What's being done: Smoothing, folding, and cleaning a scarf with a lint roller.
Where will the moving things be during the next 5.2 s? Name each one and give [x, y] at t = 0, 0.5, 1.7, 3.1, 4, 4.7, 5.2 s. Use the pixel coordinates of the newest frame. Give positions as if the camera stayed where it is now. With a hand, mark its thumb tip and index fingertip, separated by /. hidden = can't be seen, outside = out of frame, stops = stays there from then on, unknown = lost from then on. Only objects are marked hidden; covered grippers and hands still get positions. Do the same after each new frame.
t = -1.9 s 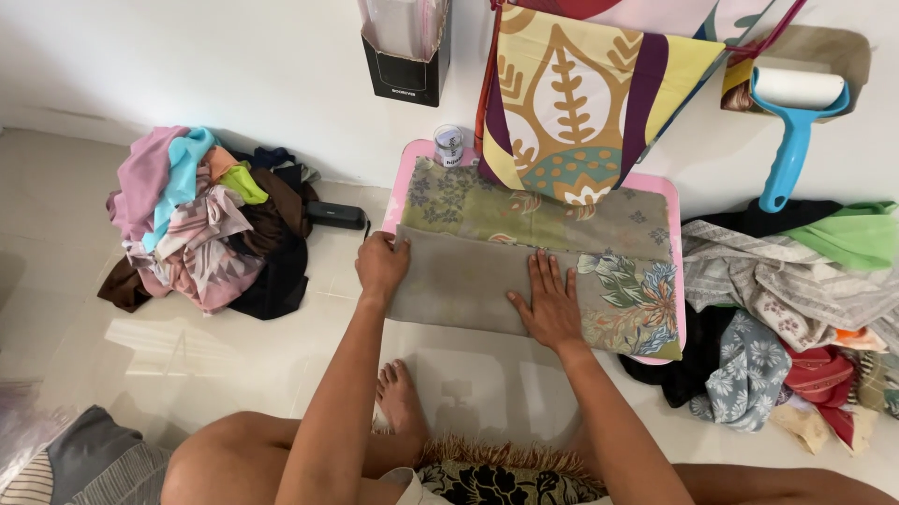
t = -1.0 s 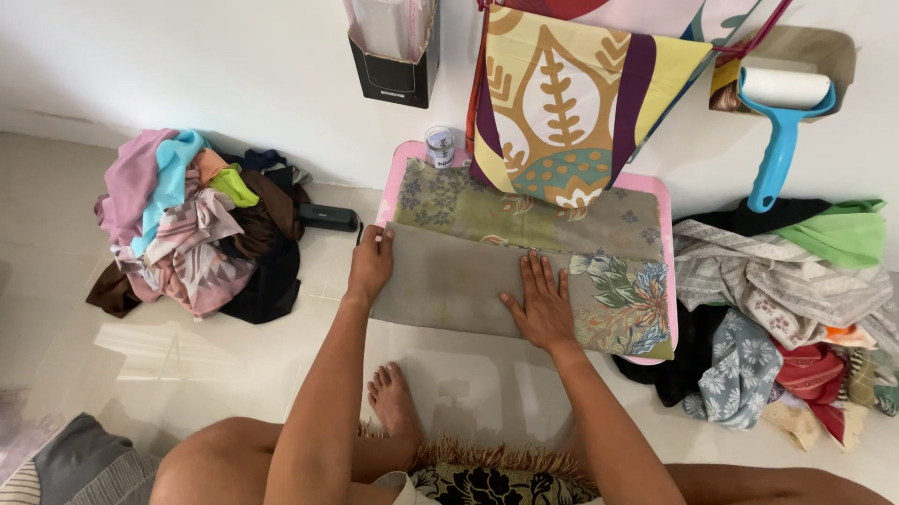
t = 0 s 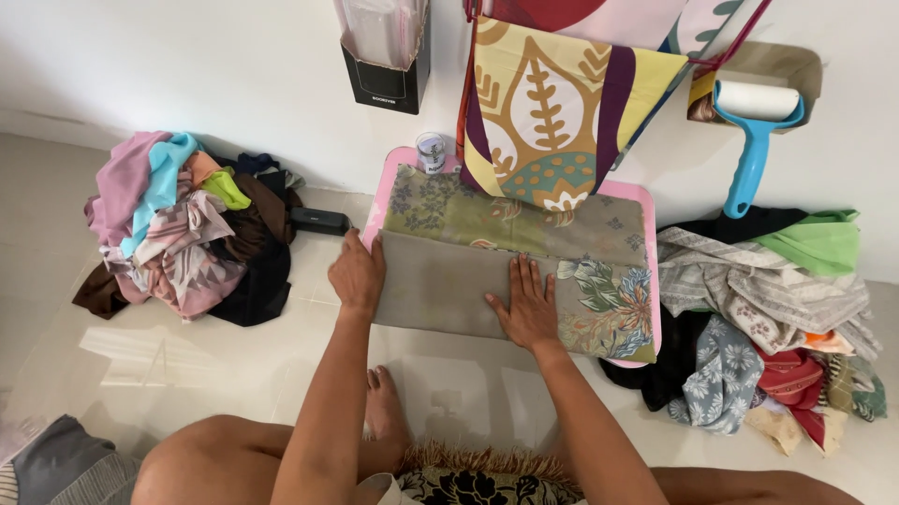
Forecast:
blue lint roller with white roll: [756, 128] [756, 128] [756, 128] [756, 128] [756, 128] [698, 201] [512, 269]
left hand: [376, 239]/[357, 236] [492, 290]/[491, 268] [412, 278]/[388, 248] [430, 298]/[417, 265] [395, 260]/[386, 235] [441, 324]/[439, 289] [452, 339]/[456, 300]
right hand: [487, 294]/[514, 261] [513, 288]/[522, 261] [583, 297]/[606, 272] [599, 297]/[626, 270] [764, 212]/[760, 213] [686, 255]/[721, 222] [519, 299]/[525, 277]

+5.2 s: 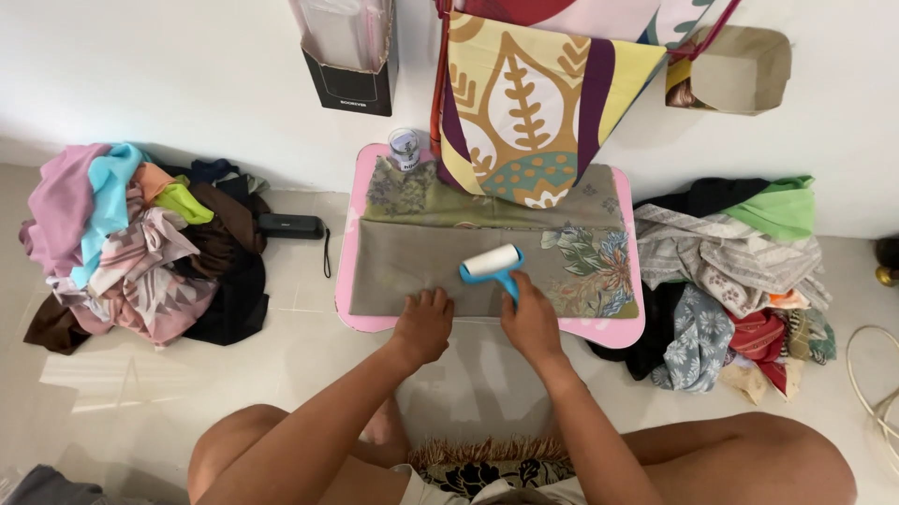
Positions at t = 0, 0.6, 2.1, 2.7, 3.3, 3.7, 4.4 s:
blue lint roller with white roll: [496, 269] [463, 263] [397, 288] [403, 290] [512, 260] [577, 254] [565, 287]
left hand: [441, 342]/[441, 303] [351, 282]/[334, 268] [325, 274]/[315, 260] [359, 294]/[360, 290] [398, 282]/[390, 265] [399, 292]/[384, 264] [397, 300]/[384, 261]
right hand: [505, 299]/[509, 276] [494, 275]/[488, 257] [427, 293]/[422, 277] [429, 293]/[424, 280] [536, 267]/[537, 254] [600, 256]/[604, 247] [588, 292]/[591, 280]

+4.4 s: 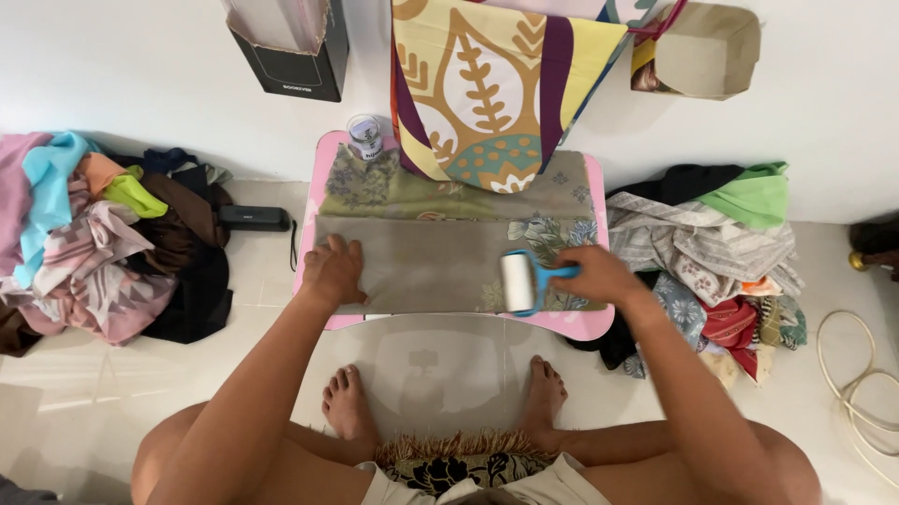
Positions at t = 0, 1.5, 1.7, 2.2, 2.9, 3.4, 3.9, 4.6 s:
blue lint roller with white roll: [530, 281] [430, 254] [342, 253] [443, 270] [340, 284] [515, 273] [486, 251] [565, 248]
left hand: [360, 297]/[346, 257] [335, 264]/[313, 242] [321, 261]/[301, 249] [305, 267]/[288, 256] [326, 283]/[328, 285] [325, 285]/[334, 285] [392, 294]/[378, 265] [391, 297]/[374, 263]
right hand: [553, 285]/[557, 273] [449, 257]/[457, 246] [361, 257]/[372, 246] [466, 276]/[475, 264] [354, 286]/[367, 274] [537, 275]/[544, 266] [508, 253]/[513, 242] [593, 253]/[599, 244]

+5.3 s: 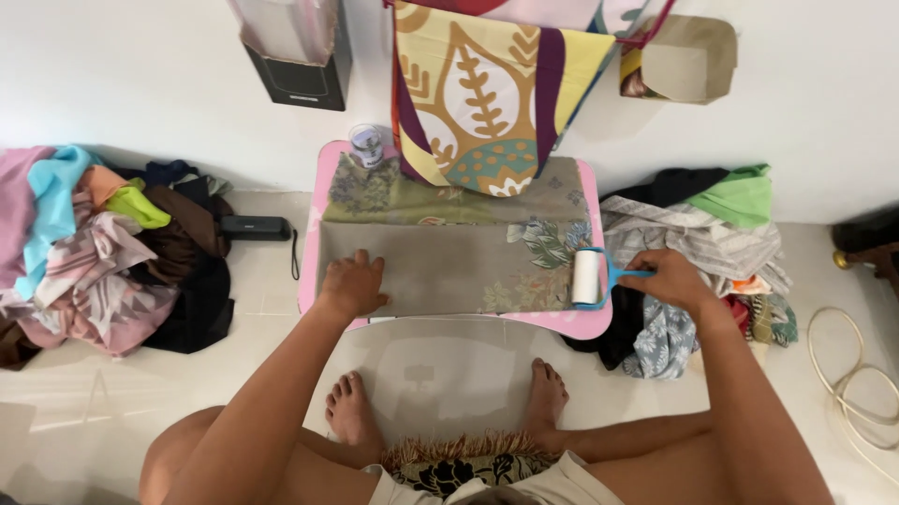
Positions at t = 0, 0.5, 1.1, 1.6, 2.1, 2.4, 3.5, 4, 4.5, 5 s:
blue lint roller with white roll: [597, 276] [391, 274] [417, 293] [373, 232] [341, 261] [339, 238] [410, 270] [457, 288] [462, 226] [483, 250]
left hand: [384, 297]/[371, 267] [337, 253]/[316, 234] [305, 259]/[292, 236] [301, 261]/[290, 237] [305, 263]/[293, 241] [321, 279]/[313, 269] [353, 295]/[357, 280] [389, 307]/[390, 273] [394, 307]/[390, 275] [430, 297]/[431, 262]
right hand: [621, 283]/[628, 274] [408, 277]/[419, 266] [440, 329]/[437, 291] [372, 257]/[373, 229] [338, 294]/[345, 265] [335, 267]/[341, 242] [402, 304]/[411, 274] [461, 321]/[460, 296] [469, 250]/[476, 223] [506, 246]/[497, 237]

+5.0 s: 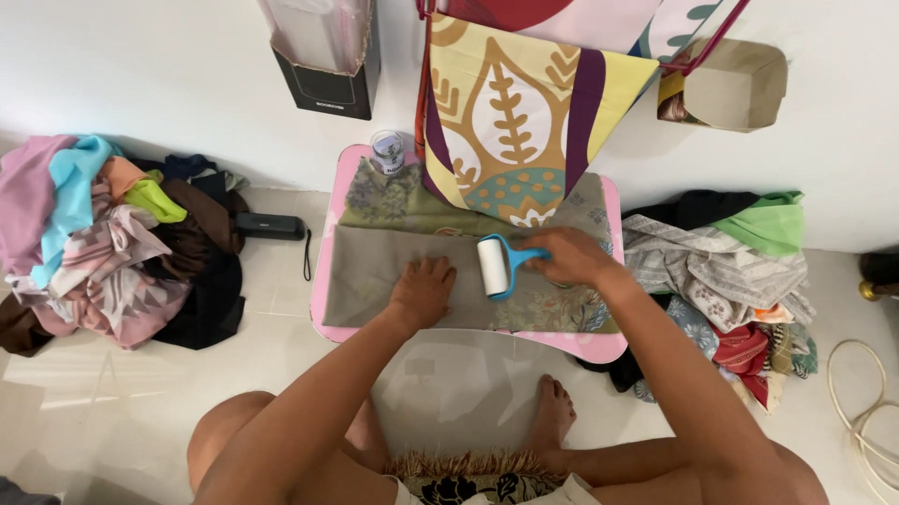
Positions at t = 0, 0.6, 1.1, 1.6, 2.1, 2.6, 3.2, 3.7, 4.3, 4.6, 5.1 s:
blue lint roller with white roll: [504, 264] [556, 262] [613, 275] [515, 298] [573, 304] [385, 294] [363, 306] [347, 244] [389, 237] [423, 290] [432, 246]
left hand: [445, 307]/[448, 272] [447, 307]/[446, 267] [447, 307]/[444, 265] [416, 305]/[411, 263] [367, 275]/[351, 242] [319, 287]/[302, 271] [309, 285]/[295, 278] [321, 285]/[303, 284] [331, 303]/[321, 301] [357, 285]/[360, 277] [354, 293]/[353, 284]
right hand: [528, 262]/[519, 251] [583, 263]/[579, 250] [642, 279]/[639, 267] [540, 304]/[539, 292] [600, 313]/[599, 300] [405, 301]/[409, 287] [379, 329]/[385, 314] [336, 253]/[344, 253] [386, 249]/[389, 247] [429, 308]/[431, 302] [434, 259]/[436, 255]

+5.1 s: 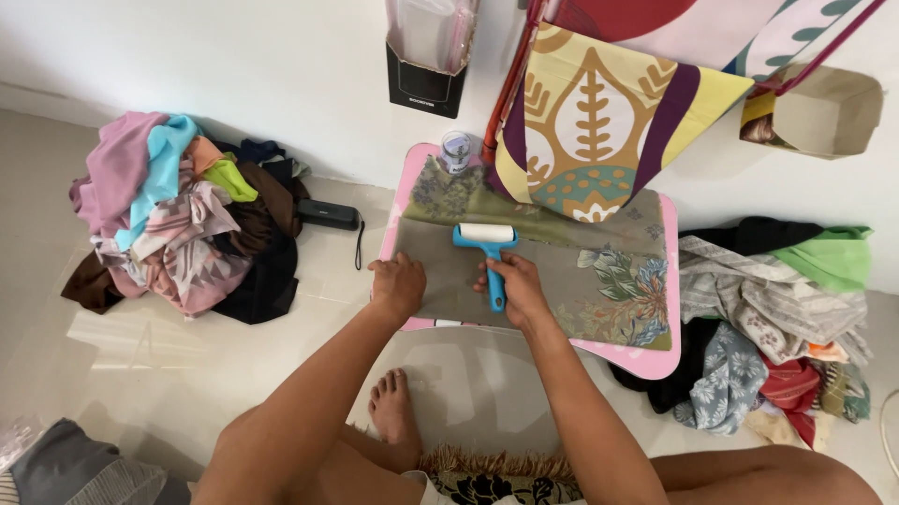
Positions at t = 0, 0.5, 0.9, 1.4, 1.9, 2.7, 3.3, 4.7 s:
blue lint roller with white roll: [487, 245] [529, 281] [556, 247] [602, 268] [598, 282] [646, 280] [493, 286] [437, 272]
left hand: [404, 284]/[403, 275] [422, 285]/[411, 273] [429, 279]/[421, 261] [447, 281]/[439, 237] [438, 283]/[418, 251] [498, 315]/[499, 278] [535, 372]/[552, 323] [571, 354]/[557, 310]
right hand: [489, 258]/[489, 255] [533, 297]/[534, 292] [582, 269]/[577, 255] [624, 267]/[625, 262] [623, 285]/[622, 277] [682, 299]/[678, 278] [514, 295]/[507, 277] [463, 281]/[454, 260]

